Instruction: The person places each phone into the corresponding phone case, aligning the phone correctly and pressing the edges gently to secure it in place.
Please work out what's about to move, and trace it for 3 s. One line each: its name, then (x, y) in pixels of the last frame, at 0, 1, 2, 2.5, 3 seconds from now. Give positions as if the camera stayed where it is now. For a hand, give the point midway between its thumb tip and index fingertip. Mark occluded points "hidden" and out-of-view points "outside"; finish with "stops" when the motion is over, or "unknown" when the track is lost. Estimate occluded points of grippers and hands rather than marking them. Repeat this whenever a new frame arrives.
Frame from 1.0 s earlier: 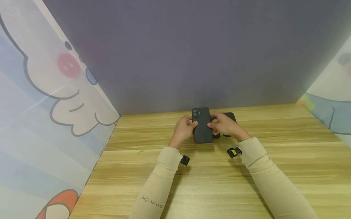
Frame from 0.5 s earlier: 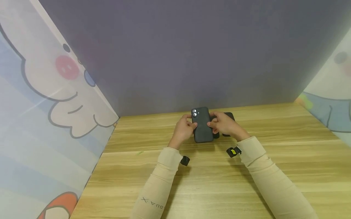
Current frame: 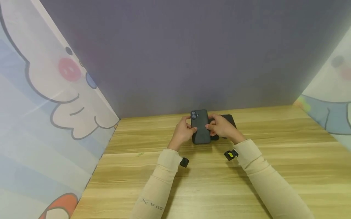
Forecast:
black smartphone: (201, 127) (194, 126) (193, 128) stops
left hand: (194, 122) (188, 122) (190, 131) stops
right hand: (208, 122) (201, 122) (199, 126) (198, 127) (198, 129)

